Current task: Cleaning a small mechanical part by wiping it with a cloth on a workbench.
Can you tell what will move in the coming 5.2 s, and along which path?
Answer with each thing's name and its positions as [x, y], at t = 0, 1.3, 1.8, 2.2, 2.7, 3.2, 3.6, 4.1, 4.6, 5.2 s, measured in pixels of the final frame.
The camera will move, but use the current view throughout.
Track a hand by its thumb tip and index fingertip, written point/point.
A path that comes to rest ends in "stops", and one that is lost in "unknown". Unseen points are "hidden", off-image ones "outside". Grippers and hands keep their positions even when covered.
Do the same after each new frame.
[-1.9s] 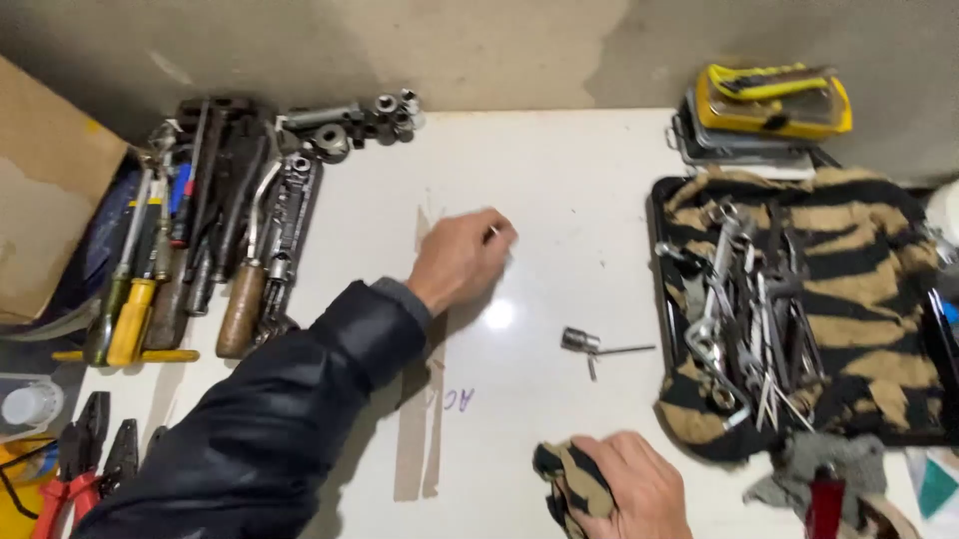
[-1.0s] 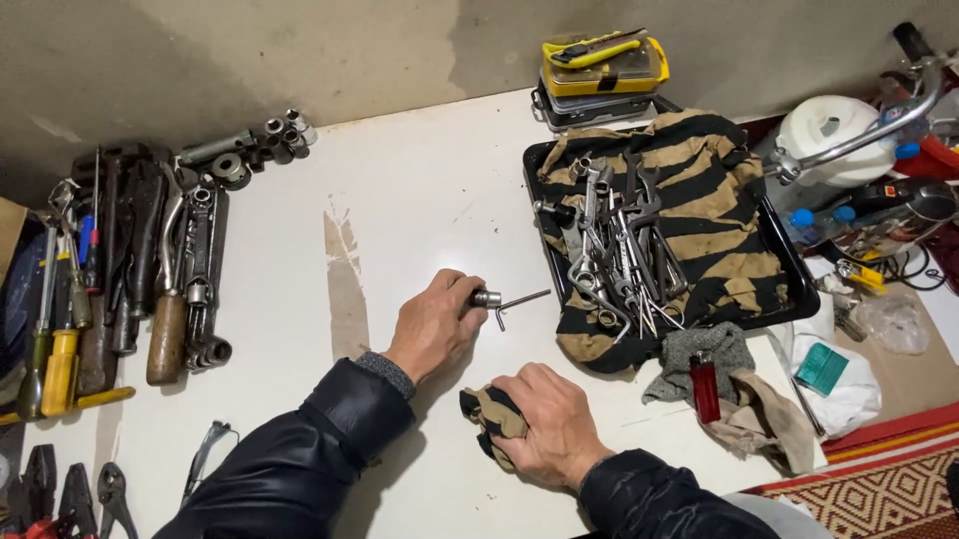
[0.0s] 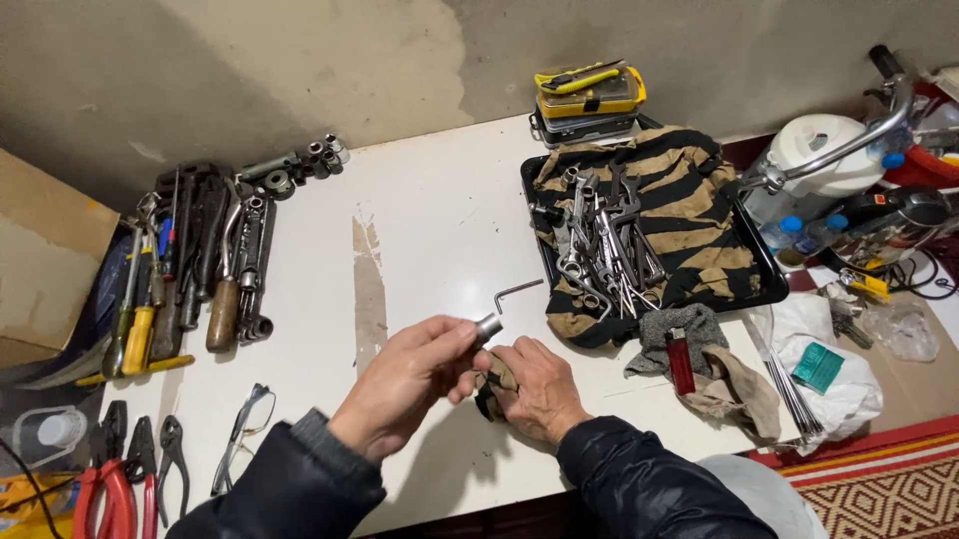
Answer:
small chrome socket: [487, 328] hidden hidden [444, 354] hidden hidden hidden hidden hidden [438, 344]
black and tan striped wiping cloth: [494, 385] [468, 403] [473, 391] [468, 382] [480, 402] [468, 381] [467, 394] [480, 412] [456, 367] [463, 344]
left hand: [471, 328]/[480, 339] [425, 357]/[427, 364] [433, 362]/[436, 371] [424, 339]/[426, 363] [447, 352]/[441, 372] [434, 339]/[431, 364] [432, 345]/[431, 364] [445, 359]/[438, 369] [423, 341]/[436, 352] [418, 336]/[433, 346]
right hand: [488, 376]/[492, 362] [440, 328]/[434, 336] [468, 360]/[476, 367] [475, 319]/[463, 316] [462, 344]/[464, 352] [468, 363]/[460, 356] [461, 338]/[466, 354] [464, 336]/[464, 344] [455, 348]/[443, 337] [470, 317]/[458, 319]

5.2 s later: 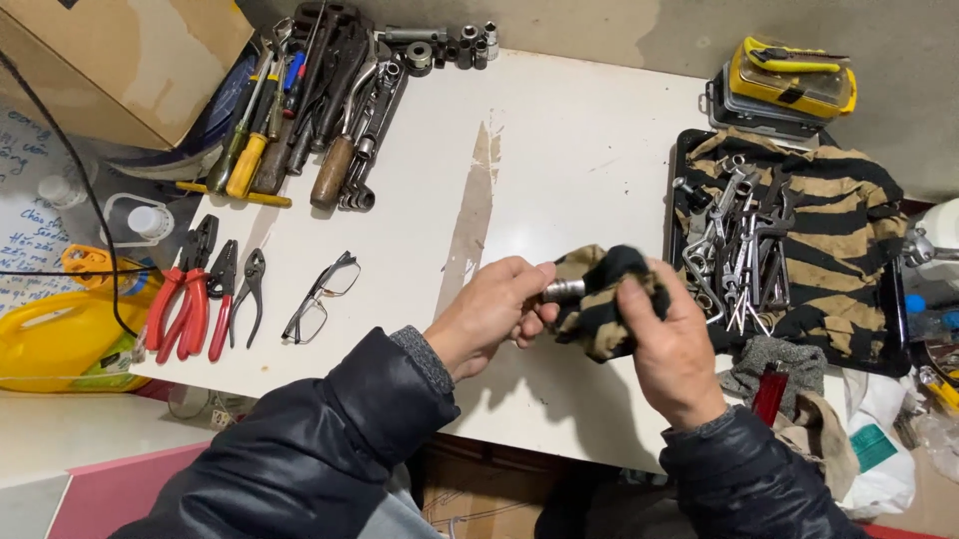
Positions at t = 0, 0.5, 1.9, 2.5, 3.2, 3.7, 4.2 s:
small chrome socket: [563, 289] hidden [572, 314] [575, 319] [582, 315] stops
black and tan striped wiping cloth: [602, 301] [588, 346] [596, 335] [598, 320] [598, 306] stops
left hand: [548, 274]/[552, 288] [581, 303]/[567, 300] [577, 295]/[572, 312] [577, 303]/[582, 316] [582, 299]/[588, 312] [583, 292]/[591, 309] [577, 289]/[588, 311]
right hand: [625, 277]/[606, 274] [585, 283]/[586, 283] [594, 295]/[594, 274] [599, 292]/[597, 272] [604, 279]/[604, 260] [605, 274]/[599, 261] [607, 284]/[598, 263]

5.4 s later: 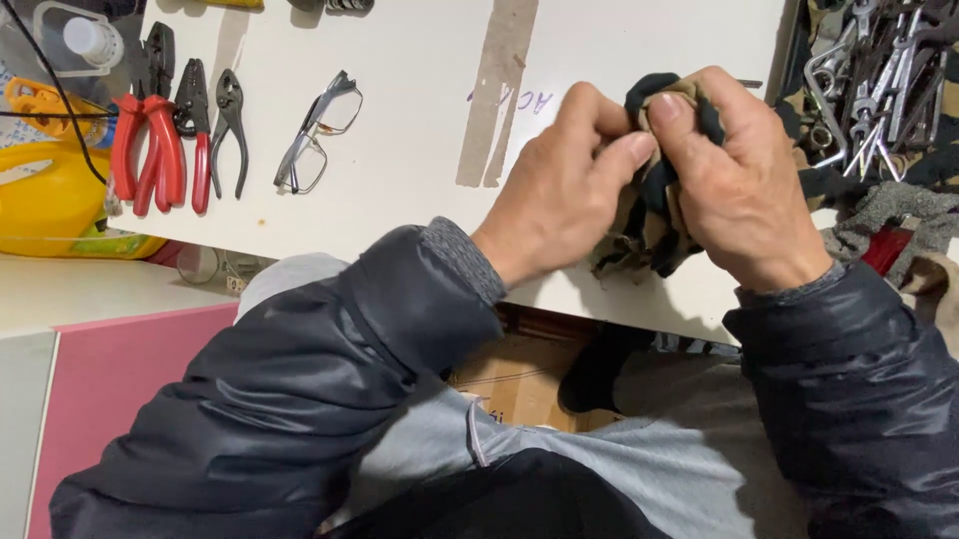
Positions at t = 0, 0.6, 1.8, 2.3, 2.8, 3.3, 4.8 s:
small chrome socket: hidden [635, 153] [608, 167] [622, 167] [611, 169] [599, 171] hidden
black and tan striped wiping cloth: [655, 183] [645, 217] [631, 195] [635, 202] [634, 202] [628, 218] [622, 173]
left hand: [646, 136]/[621, 140] [641, 161]/[614, 169] [611, 123]/[600, 156] [627, 130]/[612, 156] [615, 127]/[607, 152] [615, 130]/[596, 171] [604, 122]/[607, 154]
right hand: [659, 97]/[671, 145] [640, 109]/[647, 137] [640, 141]/[640, 151] [650, 138]/[647, 149] [642, 145]/[645, 142] [654, 171]/[645, 152] [641, 163]/[617, 148]

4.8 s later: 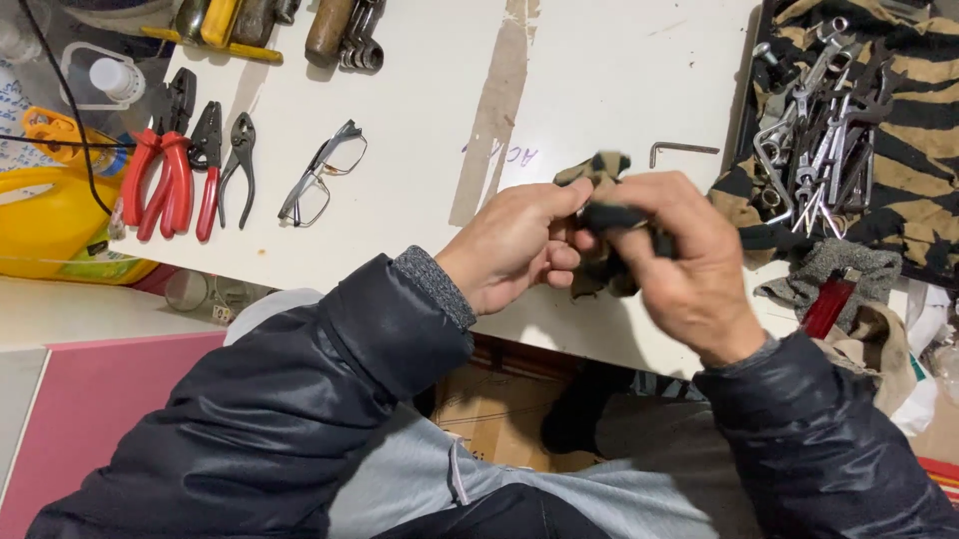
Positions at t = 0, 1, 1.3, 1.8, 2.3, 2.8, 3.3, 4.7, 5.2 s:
small chrome socket: hidden [615, 234] [609, 218] [616, 237] [612, 227] [608, 218] [611, 230] [604, 238] [593, 233]
black and tan striped wiping cloth: [607, 228] [627, 266] [630, 249] [630, 268] [620, 260] [631, 251] [627, 268] [619, 273] [614, 276]
left hand: [591, 183]/[593, 210] [617, 209]/[591, 233] [599, 189]/[594, 217] [618, 208]/[599, 237] [603, 204]/[595, 227] [600, 194]/[593, 221] [611, 207]/[593, 234] [596, 219]/[595, 241] [583, 216]/[593, 239]
right hand: [623, 220]/[602, 207] [630, 193]/[631, 201] [655, 189]/[646, 176] [634, 198]/[638, 194] [632, 222]/[616, 196] [660, 174]/[654, 164] [627, 199]/[617, 182] [619, 202]/[614, 195] [603, 213]/[597, 201]

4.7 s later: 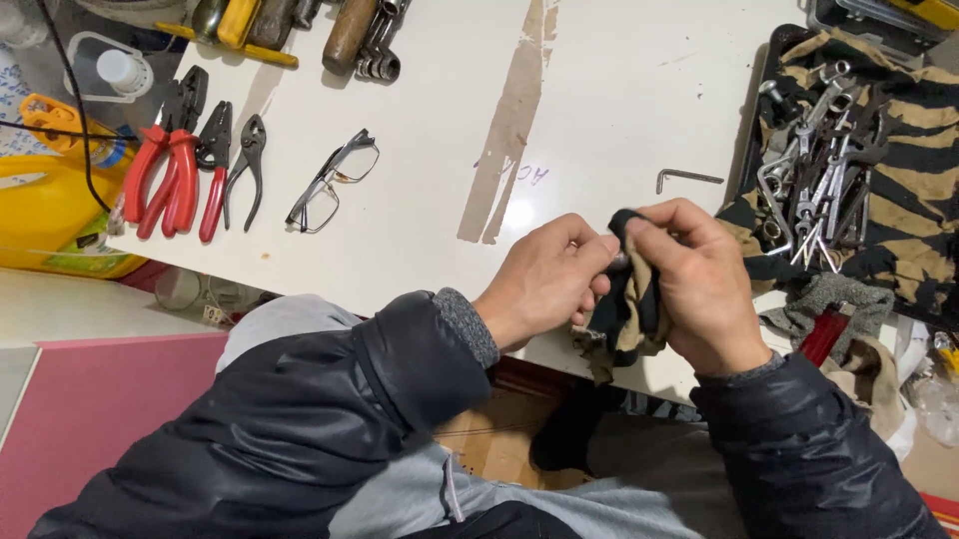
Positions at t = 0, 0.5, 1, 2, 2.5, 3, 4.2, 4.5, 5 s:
small chrome socket: [617, 260] [607, 255] [596, 249] [613, 260] [600, 252] [606, 242] [625, 240] [622, 257] [598, 222]
black and tan striped wiping cloth: [629, 295] [626, 299] [623, 293] [626, 294] [626, 293] [637, 254] [645, 264] [638, 268] [627, 260]
left hand: [611, 242]/[607, 262] [598, 238]/[605, 260] [602, 220]/[606, 245] [612, 234]/[600, 261] [602, 219]/[605, 251] [597, 220]/[605, 243] [613, 219]/[625, 221] [616, 234]/[615, 249] [589, 205]/[589, 222]
right hand: [632, 226]/[628, 219] [619, 236]/[613, 224] [634, 243]/[622, 226] [630, 218]/[626, 226] [628, 245]/[625, 231] [685, 215]/[677, 185] [685, 213]/[680, 197] [683, 211]/[665, 193] [674, 253]/[674, 242]

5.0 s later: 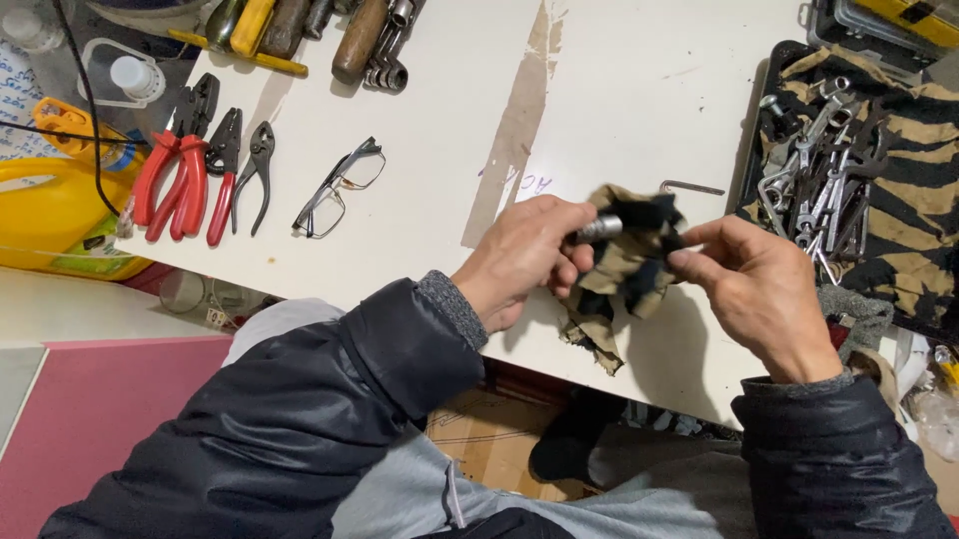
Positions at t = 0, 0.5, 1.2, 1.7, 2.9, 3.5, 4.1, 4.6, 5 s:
black and tan striped wiping cloth: [626, 266] [610, 265] [628, 249] [657, 241] [787, 215] [715, 291] [622, 285] [661, 253] [617, 304]
left hand: [589, 212]/[589, 229] [586, 212]/[592, 235] [586, 216]/[598, 231] [633, 214]/[642, 196] [832, 36]/[708, 171] [649, 249]/[679, 201] [606, 215]/[629, 219] [598, 213]/[593, 219] [624, 232]/[617, 236]
right hand: [672, 260]/[673, 249] [637, 269]/[633, 266] [687, 224]/[702, 228] [748, 207]/[734, 217] [953, 174]/[937, 128] [837, 220]/[755, 196] [656, 296]/[676, 204] [705, 237]/[689, 214] [648, 242]/[651, 227]

